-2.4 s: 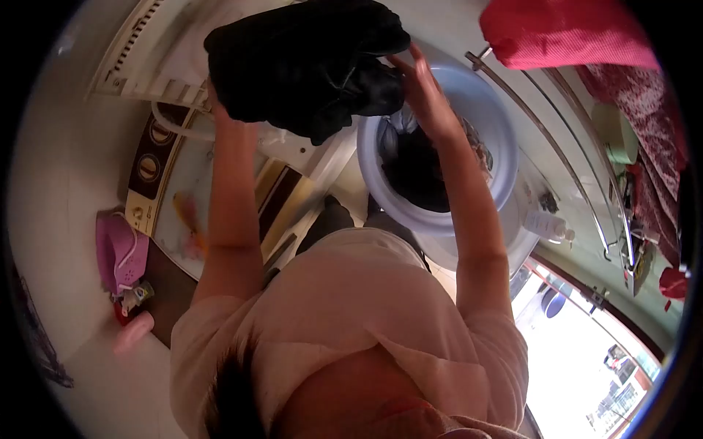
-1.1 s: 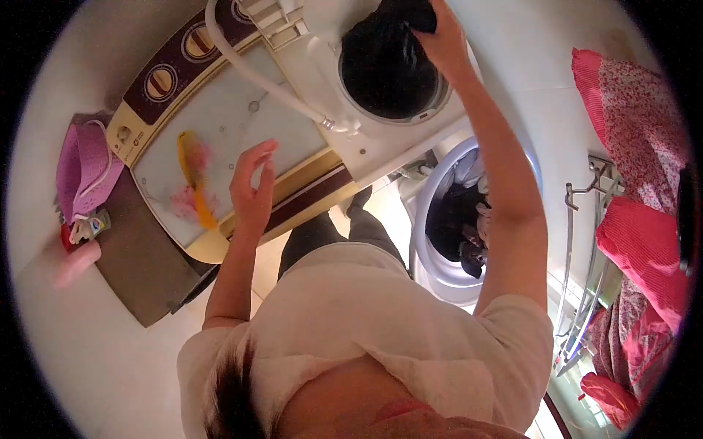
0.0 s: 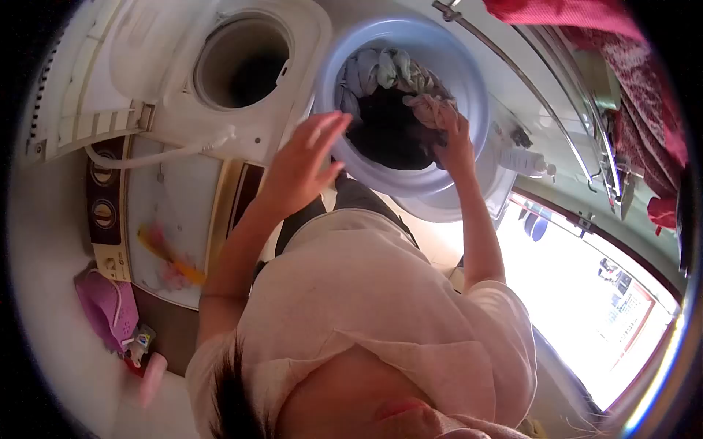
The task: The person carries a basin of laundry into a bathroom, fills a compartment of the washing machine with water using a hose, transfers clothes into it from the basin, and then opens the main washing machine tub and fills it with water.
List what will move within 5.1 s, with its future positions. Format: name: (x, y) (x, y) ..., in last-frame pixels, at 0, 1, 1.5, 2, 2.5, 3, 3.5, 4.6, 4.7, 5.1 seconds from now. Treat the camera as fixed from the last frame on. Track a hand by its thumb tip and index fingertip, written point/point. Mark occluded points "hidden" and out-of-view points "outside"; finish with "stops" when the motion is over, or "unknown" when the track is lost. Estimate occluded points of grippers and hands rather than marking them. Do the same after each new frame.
bunch of pink and dark gray clothes: (431, 121) (470, 120) (376, 101) (235, 45) (255, 73) hidden hidden hidden hidden hidden
pale green cloth: (398, 69) (398, 69) (398, 69) (439, 77) (237, 29) (252, 57) (269, 75) hidden hidden hidden
small black garment: (390, 143) (390, 143) (390, 143) (390, 143) (390, 143) (390, 140) (390, 137) (430, 112) (403, 92) (246, 43)
black garment with pink trim: hidden hidden hidden hidden (413, 81) (413, 81) (413, 81) hidden hidden (403, 95)
left hand: (339, 163)/(346, 119) (444, 128)/(420, 85) (347, 85)/(361, 76) (206, 41)/(213, 34) (252, 63)/(234, 40) (229, 69)/(226, 58) (324, 121)/(328, 95) (413, 132)/(420, 93) (374, 106)/(367, 69) (232, 56)/(223, 37)
right hand: (435, 146)/(447, 109) (477, 138)/(498, 118) (431, 133)/(466, 100) (461, 80)/(463, 72) (277, 18)/(272, 6) (261, 62)/(255, 44) (418, 149)/(427, 123) (449, 129)/(464, 108) (439, 125)/(457, 103) (419, 94)/(442, 80)

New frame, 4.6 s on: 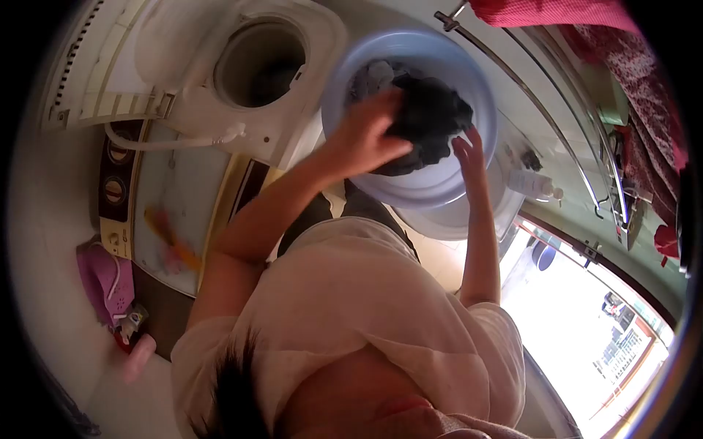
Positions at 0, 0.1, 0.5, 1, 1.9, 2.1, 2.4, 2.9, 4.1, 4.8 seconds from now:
small black garment: (423, 121) (393, 99) (256, 47) (271, 80) hidden hidden hidden hidden hidden hidden
black garment with pink trim: hidden hidden (410, 107) (413, 104) (164, 55) (198, 81) (213, 75) (229, 93) (229, 93) hidden
light gray garment: (373, 82) (373, 82) (373, 82) (373, 82) (373, 82) (373, 82) (373, 82) (384, 104) (313, 35) (228, 74)
left hand: (403, 139)/(411, 101) (361, 110)/(357, 75) (242, 58)/(235, 40) (250, 99)/(256, 78) (229, 175)/(225, 159) (218, 191)/(215, 177) (219, 197)/(216, 181) (249, 174)/(250, 157) (248, 44)/(260, 25) (208, 128)/(182, 107)
right hand: (452, 143)/(469, 124) (441, 139)/(462, 118) (425, 107)/(451, 95) (456, 116)/(467, 110) unknown

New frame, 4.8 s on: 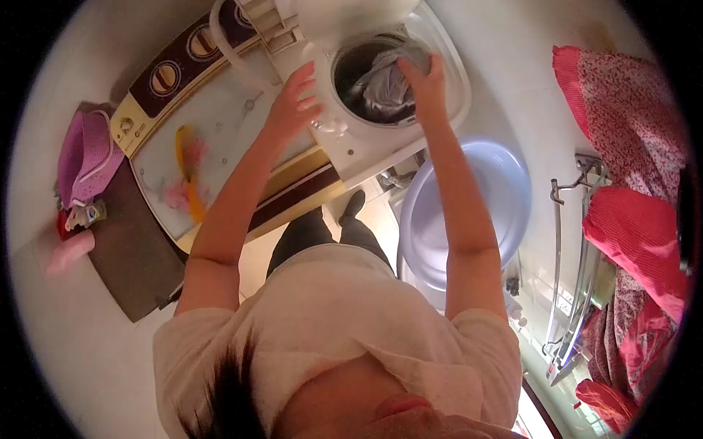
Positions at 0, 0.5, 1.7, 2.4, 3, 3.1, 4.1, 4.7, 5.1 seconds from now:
light gray garment: (387, 82) (366, 88) hidden hidden hidden hidden hidden hidden hidden
translucent inner spinner lid: (351, 15) (351, 15) (387, 72) (410, 113) hidden hidden hidden hidden hidden
floral spinner lid: (275, 20) (275, 20) (275, 20) (346, 5) (382, 63) (375, 67) (376, 77) stops
white water hose: (242, 68) (242, 68) (242, 68) (242, 68) (219, 97) (208, 113) (258, 124) stops
left hand: (323, 108)/(313, 66) (291, 90)/(291, 54) (391, 134)/(401, 119) outside (375, 171)/(393, 144) (372, 178)/(388, 160) outside outside (240, 38)/(232, 14)
right hand: (398, 62)/(418, 54) (420, 94)/(440, 72) (453, 239)/(459, 227) (410, 229)/(414, 214) (280, 171)/(274, 146) (261, 188)/(247, 164) (294, 195)/(283, 168) (396, 233)/(406, 211) (415, 245)/(422, 226)

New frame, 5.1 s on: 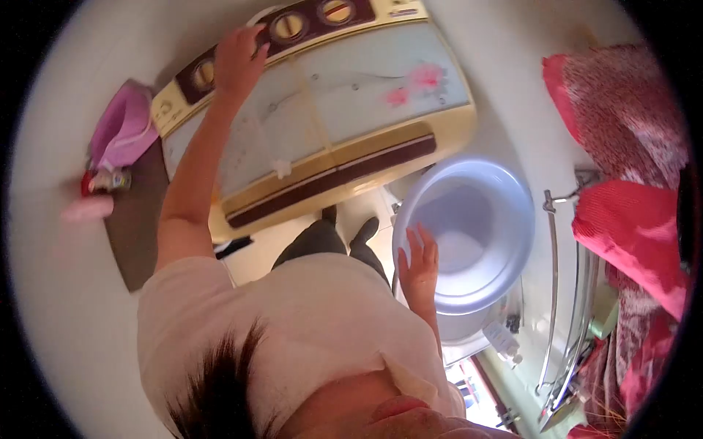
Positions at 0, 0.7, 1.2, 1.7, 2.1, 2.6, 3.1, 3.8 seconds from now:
yellow comb: hidden (206, 160) (206, 118) (552, 334) (595, 354) (589, 341) (588, 331) (588, 331)
left hand: (267, 47)/(262, 27) (212, 187)/(201, 171) (209, 160)/(213, 158) (501, 303)/(524, 311) (596, 342)/(600, 352) (581, 334)/(594, 340) (552, 337)/(572, 362) (283, 217)/(282, 195)
right hand: (403, 252)/(411, 231) (339, 184)/(343, 156) (341, 179)/(350, 149) (339, 177)/(348, 148) (336, 177)/(346, 148) (330, 169)/(342, 142) (344, 179)/(354, 151) (346, 176)/(352, 149)

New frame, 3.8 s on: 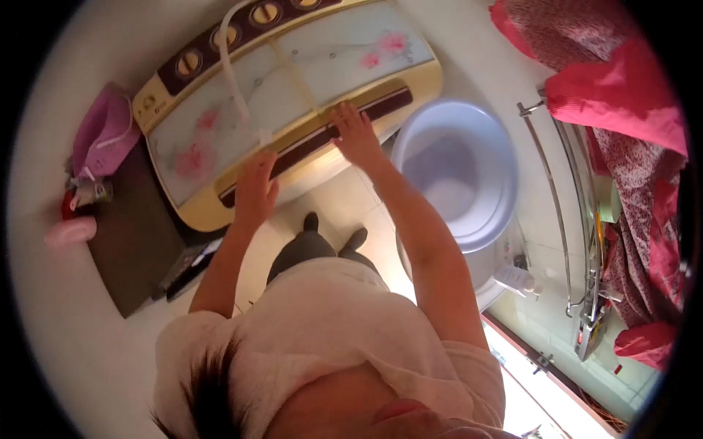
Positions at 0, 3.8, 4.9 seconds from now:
floral wash tub lid: (231, 132) hidden (186, 34)
white water hose: (231, 77) hidden (272, 60)

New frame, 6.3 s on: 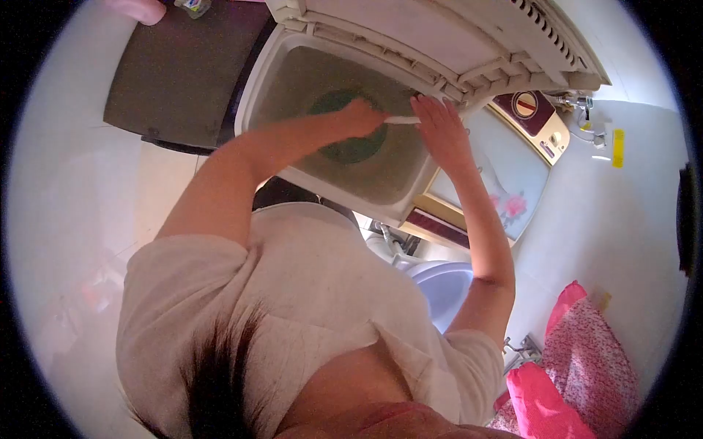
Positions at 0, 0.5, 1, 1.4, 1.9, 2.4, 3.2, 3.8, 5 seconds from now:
white water hose: (412, 120) (411, 99) (409, 111) (404, 111) (405, 104) (433, 121) (432, 119) (432, 131) (442, 125)
left hand: (377, 123)/(381, 117) (378, 86)/(383, 81) (372, 109)/(379, 104) (375, 116)/(375, 108) (372, 99)/(377, 94) (382, 142)/(379, 135) (381, 142)/(380, 135) (382, 142)/(383, 134) (254, 84)/(242, 58)
right hand: (421, 123)/(416, 99) (420, 107)/(419, 94) (421, 120)/(418, 112) (411, 116)/(417, 110) (411, 109)/(416, 103) (549, 114)/(563, 110) (574, 95)/(577, 92) (508, 226)/(521, 238) (504, 234)/(507, 243)

